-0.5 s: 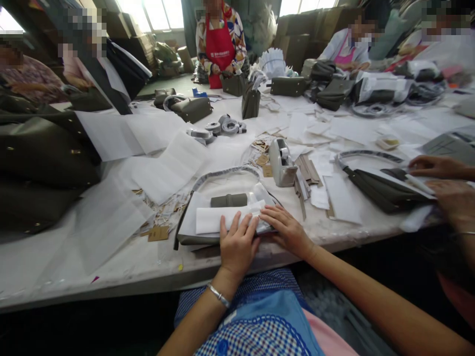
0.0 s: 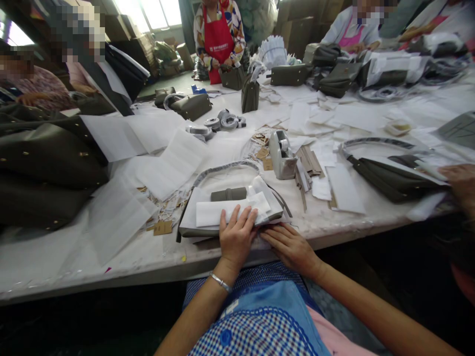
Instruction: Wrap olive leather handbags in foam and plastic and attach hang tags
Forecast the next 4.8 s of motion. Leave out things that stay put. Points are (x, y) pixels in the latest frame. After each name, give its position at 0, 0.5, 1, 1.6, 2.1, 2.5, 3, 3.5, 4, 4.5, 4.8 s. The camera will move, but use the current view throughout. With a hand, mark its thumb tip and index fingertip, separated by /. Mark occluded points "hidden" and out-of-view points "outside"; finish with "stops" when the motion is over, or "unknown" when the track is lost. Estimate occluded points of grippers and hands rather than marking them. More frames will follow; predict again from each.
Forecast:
translucent plastic strip: (265, 216) (265, 214) (262, 225) (260, 213) (257, 206) (259, 204) (257, 209) stops
right hand: (275, 246)/(261, 236) (271, 241)/(260, 239) (280, 269)/(267, 267) (269, 226)/(259, 228) (255, 205)/(255, 208) (254, 207)/(257, 207) (287, 144)/(286, 147) (282, 137)/(278, 142) (298, 163)/(298, 169) (299, 172)/(301, 176) (312, 178)/(309, 179)

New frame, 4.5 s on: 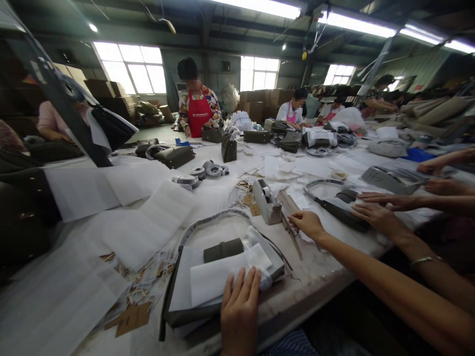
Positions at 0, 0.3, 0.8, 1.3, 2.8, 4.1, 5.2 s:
olive handbag with white foam padding: (224, 273) (224, 273) (224, 273) (224, 273) (224, 273) (224, 258) (216, 249)
translucent plastic strip: (261, 267) (260, 267) (260, 267) (260, 271) (258, 268) (256, 244) (238, 227)
left hand: (262, 293)/(262, 272) (257, 292)/(261, 272) (257, 289)/(260, 272) (257, 289)/(260, 274) (257, 289)/(261, 274) (220, 304)/(232, 275) (210, 294)/(203, 274)
right hand: (286, 217)/(289, 221) (300, 224)/(298, 225) (287, 306)/(287, 305) (259, 267)/(259, 263) (242, 237)/(234, 228) (274, 256)/(256, 249) (234, 295)/(223, 266)

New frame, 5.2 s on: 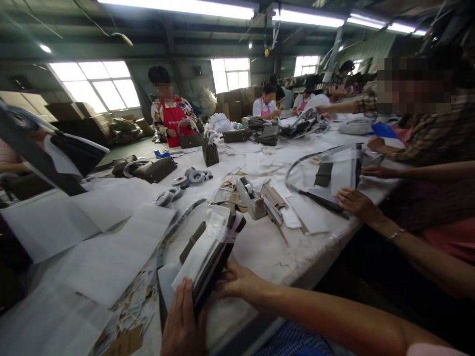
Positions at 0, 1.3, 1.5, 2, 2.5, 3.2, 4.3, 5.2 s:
olive handbag with white foam padding: (202, 255) (205, 256) (206, 256) (202, 253) (179, 244) (240, 264) (246, 274) (245, 265)
translucent plastic strip: (220, 228) (223, 230) (224, 231) (218, 231) (184, 222) (270, 247) (282, 272) (272, 254)
translucent plastic strip: hidden (274, 284) (260, 318) (255, 296) hidden hidden (204, 247) (212, 289)
left hand: (202, 301)/(189, 283) (197, 302)/(185, 284) (198, 304)/(186, 284) (193, 304)/(179, 286) (163, 305)/(144, 290) (212, 331)/(220, 309) (227, 324)/(238, 305) (224, 322)/(230, 302)
right hand: (221, 296)/(209, 270) (272, 272)/(270, 280) (275, 296)/(268, 290) (270, 256)/(258, 236) unknown

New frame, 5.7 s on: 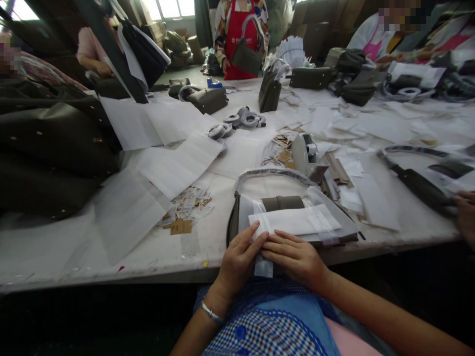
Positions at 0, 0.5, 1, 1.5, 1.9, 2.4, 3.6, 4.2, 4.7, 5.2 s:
translucent plastic strip: (263, 242) (262, 227) (264, 225) (263, 229) (263, 230) (265, 242) (264, 236) (263, 231) stops
right hand: (277, 258)/(263, 255) (272, 246)/(263, 226) (280, 249)/(266, 235) (268, 272)/(260, 269) (273, 271)/(259, 266) (273, 279)/(263, 278) (265, 228)/(266, 230) (262, 222)/(266, 223) (320, 149)/(319, 153) unknown

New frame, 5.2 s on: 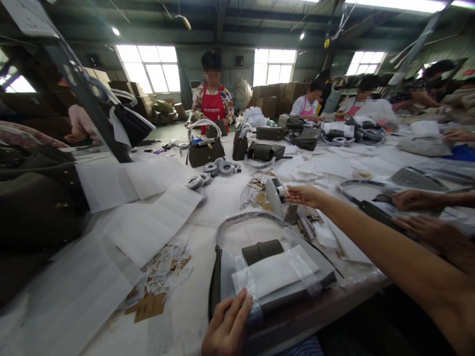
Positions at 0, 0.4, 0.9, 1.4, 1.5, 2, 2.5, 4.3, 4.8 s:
translucent plastic strip: (247, 289) (248, 288) (248, 290) (246, 293) (243, 292) (249, 298) (249, 296) hidden hidden

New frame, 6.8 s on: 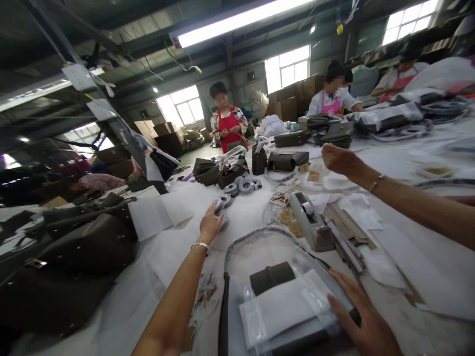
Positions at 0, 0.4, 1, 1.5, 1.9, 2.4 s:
olive handbag with white foam padding: (281, 302) (281, 298) (277, 310) (280, 311) (282, 322) (270, 340)
translucent plastic strip: (255, 321) (253, 312) (257, 331) (258, 337) (246, 331) hidden
coiled strap in plastic wrap: (220, 206) (222, 198) (311, 269) (327, 287) (332, 295) (277, 272)
left hand: (223, 213)/(218, 204) (226, 197)/(224, 195) (263, 237)/(262, 226) unknown
right hand: (332, 297)/(330, 273) (331, 299)/(332, 269) (313, 286)/(306, 267) (330, 305)/(320, 282) (340, 312)/(323, 289) (284, 285)/(266, 264)

